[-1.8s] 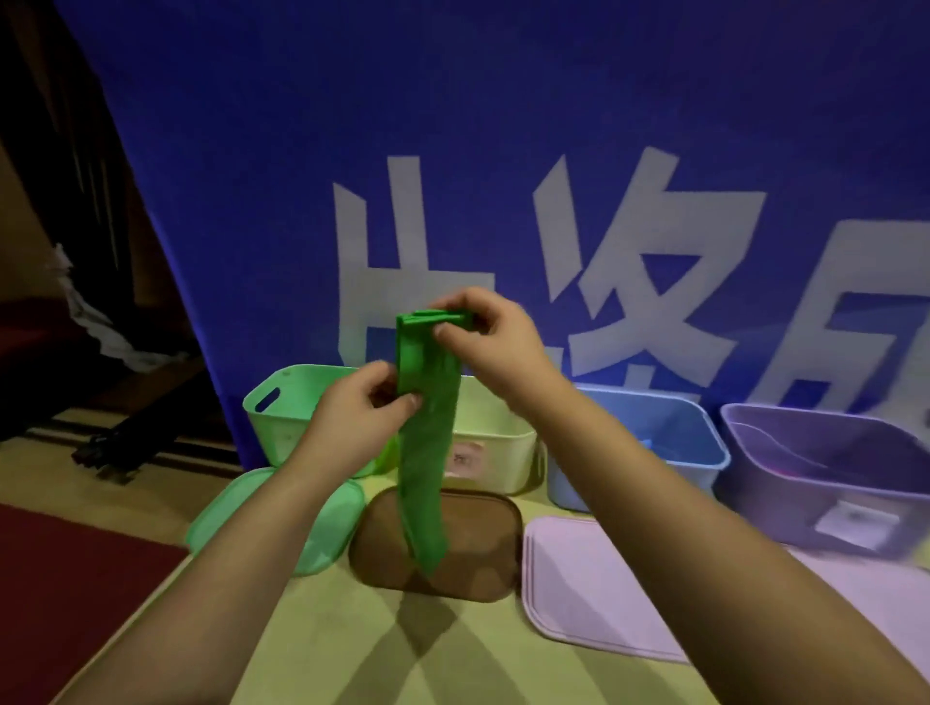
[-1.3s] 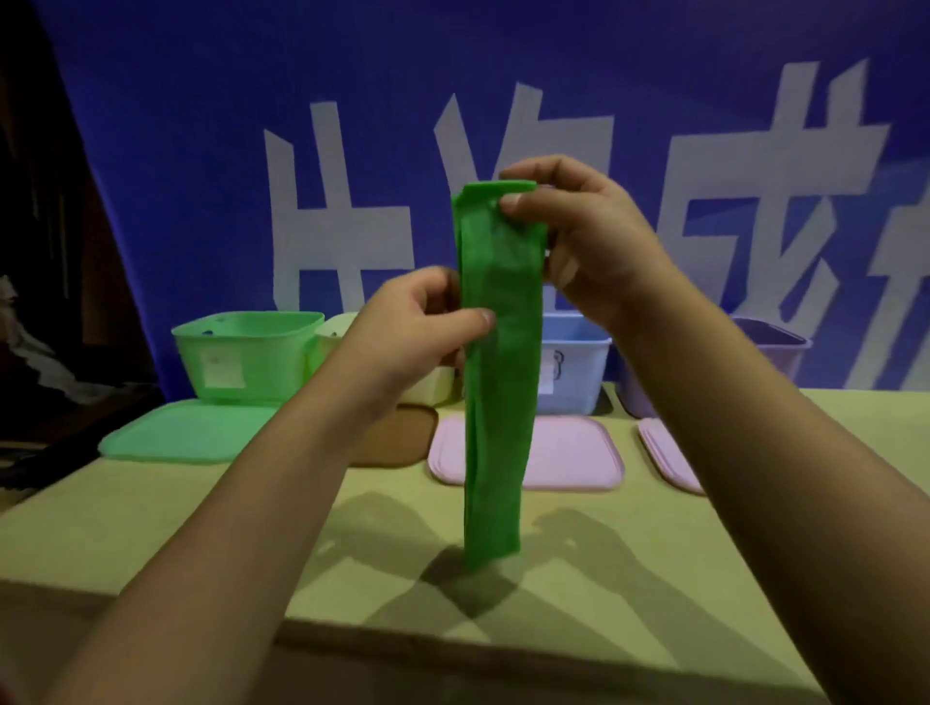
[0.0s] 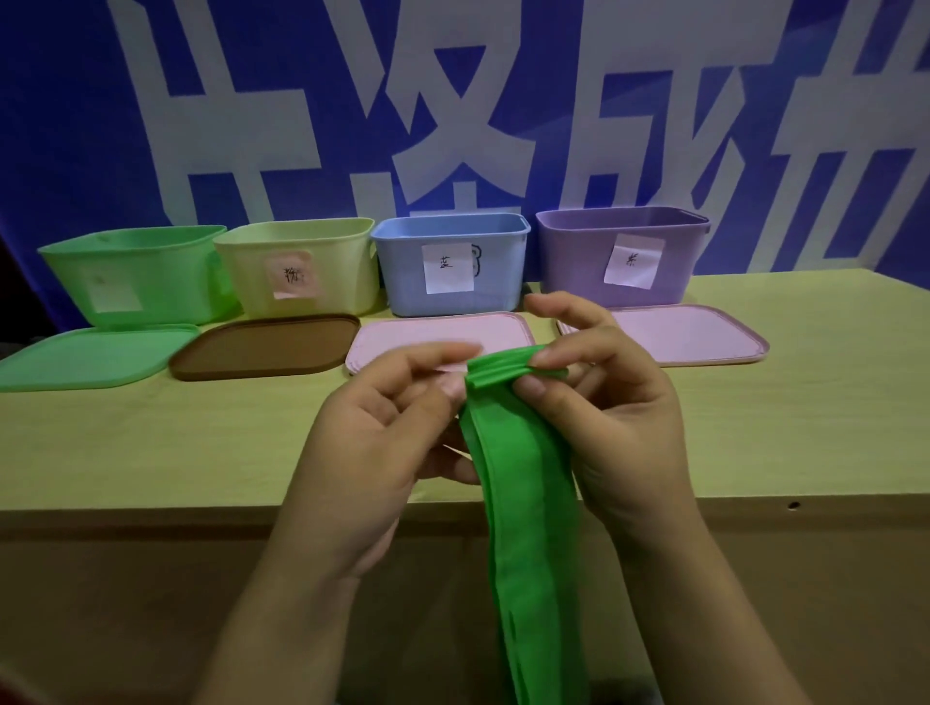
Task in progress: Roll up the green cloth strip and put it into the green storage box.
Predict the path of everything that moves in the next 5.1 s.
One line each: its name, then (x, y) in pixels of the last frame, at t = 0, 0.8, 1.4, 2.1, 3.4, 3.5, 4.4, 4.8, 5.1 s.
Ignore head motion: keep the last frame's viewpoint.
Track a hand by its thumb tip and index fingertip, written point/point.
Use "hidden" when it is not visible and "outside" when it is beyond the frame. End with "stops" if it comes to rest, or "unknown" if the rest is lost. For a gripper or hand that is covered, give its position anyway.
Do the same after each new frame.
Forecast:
green cloth strip: (529, 516) (502, 483) (503, 503) (495, 504) (484, 528) (482, 527) (473, 546) (478, 553) (495, 538)
left hand: (460, 385)/(492, 363) (459, 410)/(473, 403) (469, 389)/(488, 389) (470, 405)/(488, 407) (462, 432)/(464, 428) (457, 431)/(459, 426) (468, 455)/(475, 448) (471, 464)/(478, 454) (448, 452)/(481, 410)
right hand: (512, 390)/(537, 370) (502, 397)/(512, 388) (523, 407)/(521, 395) (504, 414)/(511, 404) (516, 426)/(527, 397) (520, 422)/(525, 392) (502, 459)/(503, 416) (501, 452)/(499, 439) (512, 439)/(512, 433)

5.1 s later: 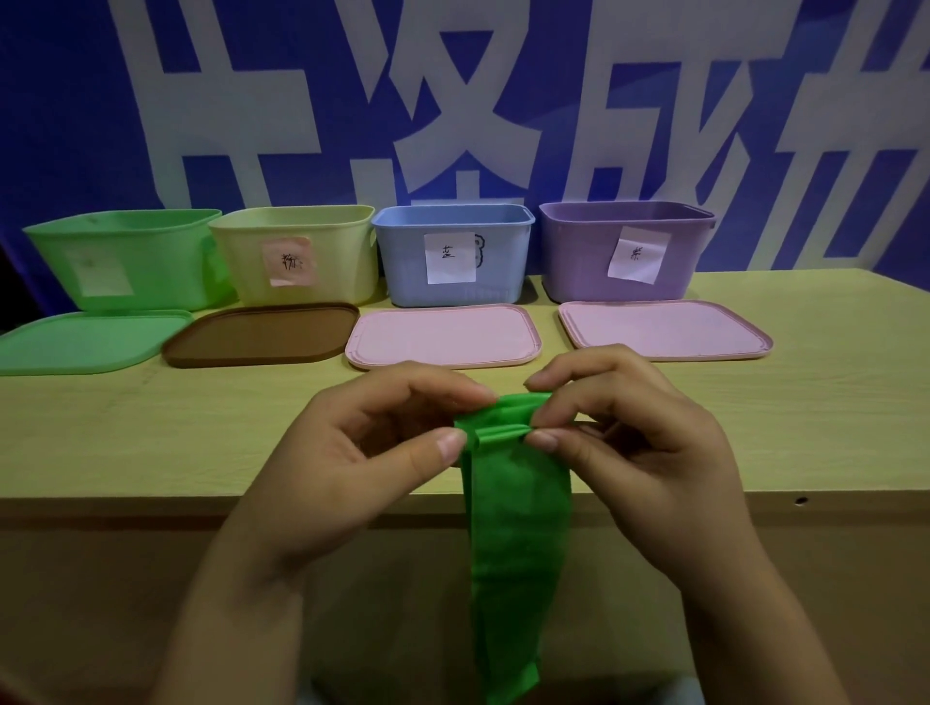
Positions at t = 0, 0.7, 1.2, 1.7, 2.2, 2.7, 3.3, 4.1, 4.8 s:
green cloth strip: (516, 531) (512, 517) (506, 539) (513, 544) (502, 530) (504, 530) (500, 543) (506, 549) (504, 534)
left hand: (467, 440)/(502, 396) (496, 423)/(503, 385) (474, 424)/(515, 389) (480, 431)/(519, 408) (488, 445)/(497, 399) (491, 458)/(495, 400) (492, 451)/(490, 410) (467, 432)/(492, 410) (470, 441)/(486, 409)
right hand: (531, 428)/(532, 422) (523, 434)/(517, 425) (528, 426)/(522, 421) (523, 430)/(518, 420) (509, 417)/(509, 407) (526, 418)/(526, 416) (525, 424)/(523, 414) (524, 435)/(528, 434) (529, 438)/(526, 436)

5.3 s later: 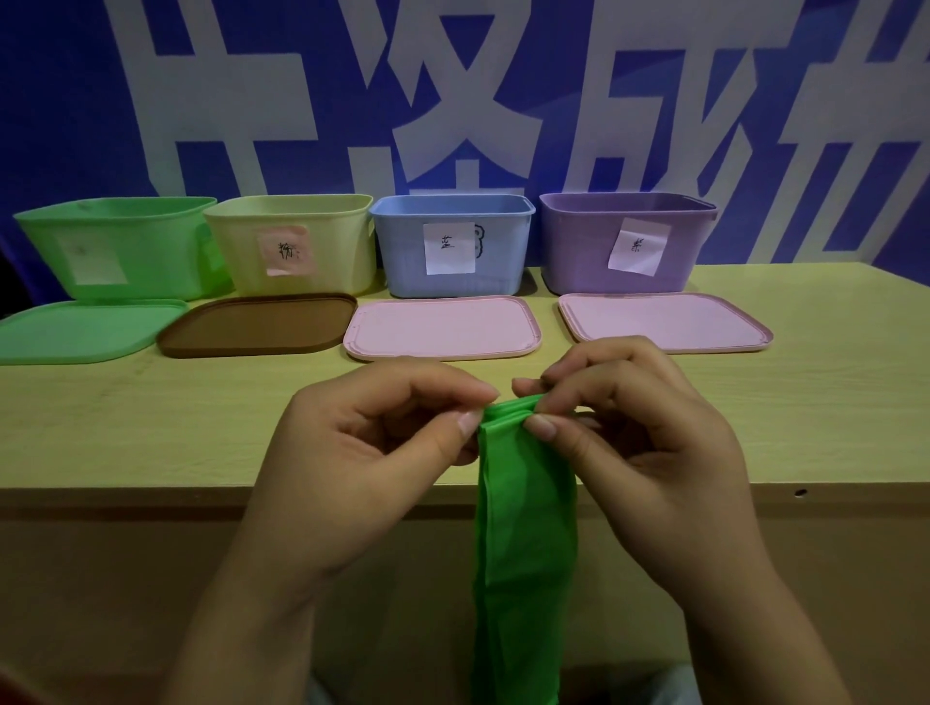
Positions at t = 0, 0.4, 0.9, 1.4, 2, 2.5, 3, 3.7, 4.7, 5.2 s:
green cloth strip: (526, 541) (514, 515) (517, 538) (510, 526) (514, 520) (539, 509) (529, 515) (538, 531) (531, 539) (542, 537)
left hand: (496, 426)/(505, 388) (511, 429)/(525, 381) (503, 423)/(514, 375) (505, 420)/(522, 369) (501, 390)/(527, 368) (524, 383)/(532, 373) (512, 407)/(524, 407) (528, 414)/(544, 421) (521, 424)/(539, 424) (527, 424)/(542, 426)
right hand: (541, 415)/(537, 418) (532, 415)/(532, 407) (536, 406)/(534, 390) (529, 407)/(529, 396) (552, 405)/(549, 370) (571, 405)/(563, 374) (553, 392)/(546, 391) (560, 386)/(552, 404) (559, 417)/(542, 426) (569, 423)/(543, 430)

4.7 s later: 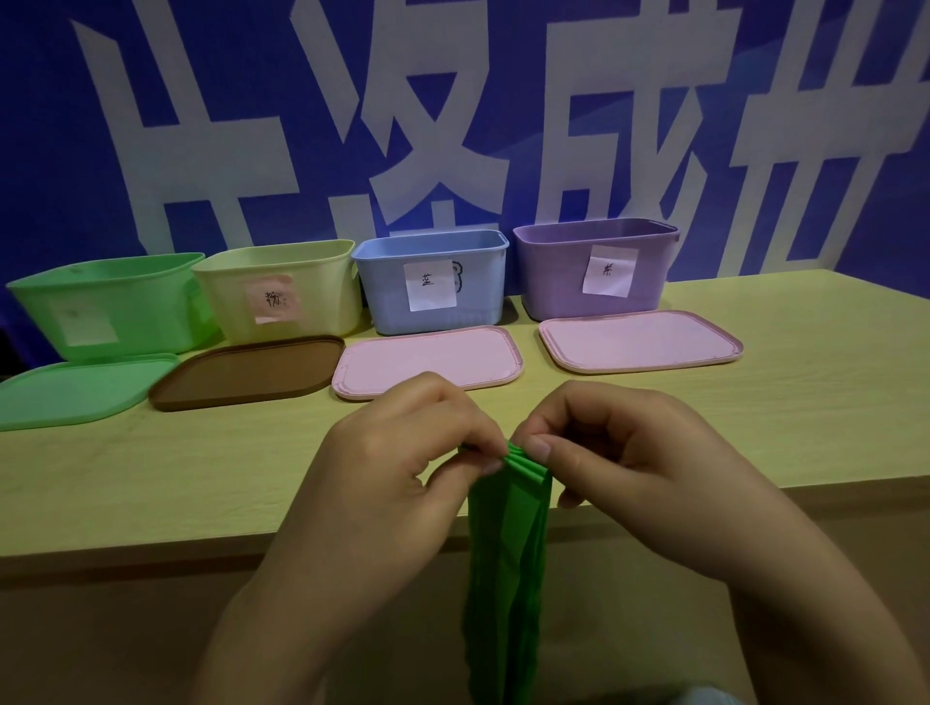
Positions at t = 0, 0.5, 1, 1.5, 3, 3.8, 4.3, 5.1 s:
green cloth strip: (507, 564) (516, 561) (511, 568) (523, 565) (500, 468) (533, 503) (511, 506) (498, 517)
left hand: (493, 454)/(508, 454) (498, 454)/(511, 455) (509, 462)/(507, 447) (509, 435)/(517, 402) (491, 349)/(502, 297) (522, 403)/(539, 367) (501, 420)/(505, 363) (503, 400)/(485, 355)
right hand: (525, 445)/(511, 455) (533, 451)/(512, 459) (524, 451)/(515, 471) (521, 445)/(524, 431) (526, 349)/(526, 326) (566, 389)/(529, 367) (553, 386)/(517, 371) (550, 410)/(501, 387)

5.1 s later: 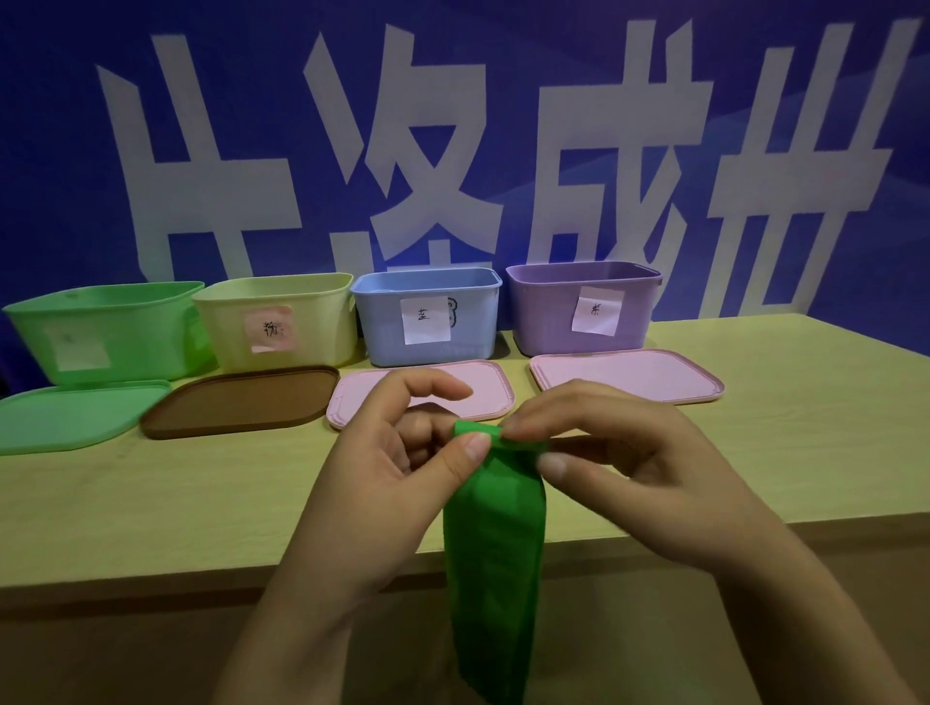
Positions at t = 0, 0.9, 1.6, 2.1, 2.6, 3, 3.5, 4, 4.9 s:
green cloth strip: (496, 549) (502, 543) (516, 551) (512, 550) (503, 554) (488, 556) (492, 521) (518, 522) (519, 553)
left hand: (500, 438)/(484, 394) (499, 435)/(506, 385) (519, 449)/(542, 458) (495, 433)/(527, 456) (521, 436)/(539, 432) (530, 460)/(524, 443) (468, 449)/(490, 410) (516, 435)/(522, 387) (520, 450)/(536, 454)
right hand: (544, 447)/(499, 425) (515, 410)/(494, 399) (525, 409)/(522, 400) (531, 443)/(518, 425) (528, 447)/(506, 433) (506, 435)/(480, 412) (521, 387)/(498, 366) (533, 385)/(501, 361) (533, 423)/(519, 417)

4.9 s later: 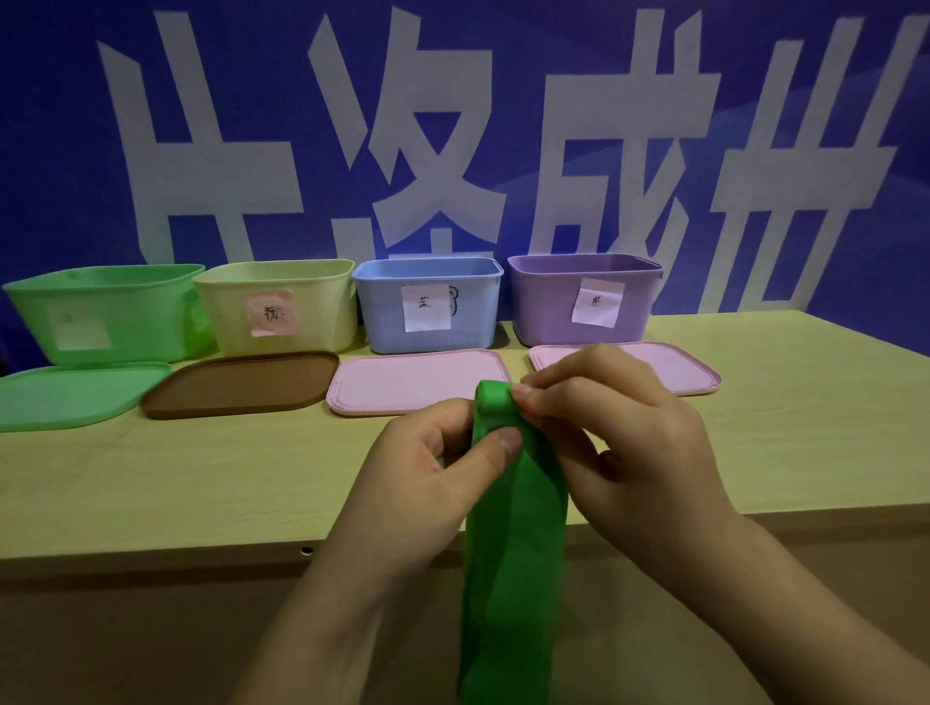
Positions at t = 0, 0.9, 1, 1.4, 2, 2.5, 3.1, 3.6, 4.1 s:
green cloth strip: (517, 531) (513, 525) (514, 504) (522, 503) (520, 500) (505, 504) (511, 486) (508, 491) (519, 505)
left hand: (521, 431)/(537, 435) (510, 452)/(527, 389) (496, 451)/(496, 365) (511, 425)/(529, 387) (529, 428)/(549, 415) (506, 421)/(533, 418) (513, 414)/(532, 379) (509, 406)/(537, 392) (543, 434)/(538, 422)
right hand: (535, 405)/(521, 399) (530, 416)/(500, 381) (541, 404)/(519, 363) (551, 386)/(518, 352) (543, 395)/(544, 374) (535, 413)/(518, 372) (543, 387)/(518, 337) (558, 369)/(539, 333) (535, 413)/(515, 372)

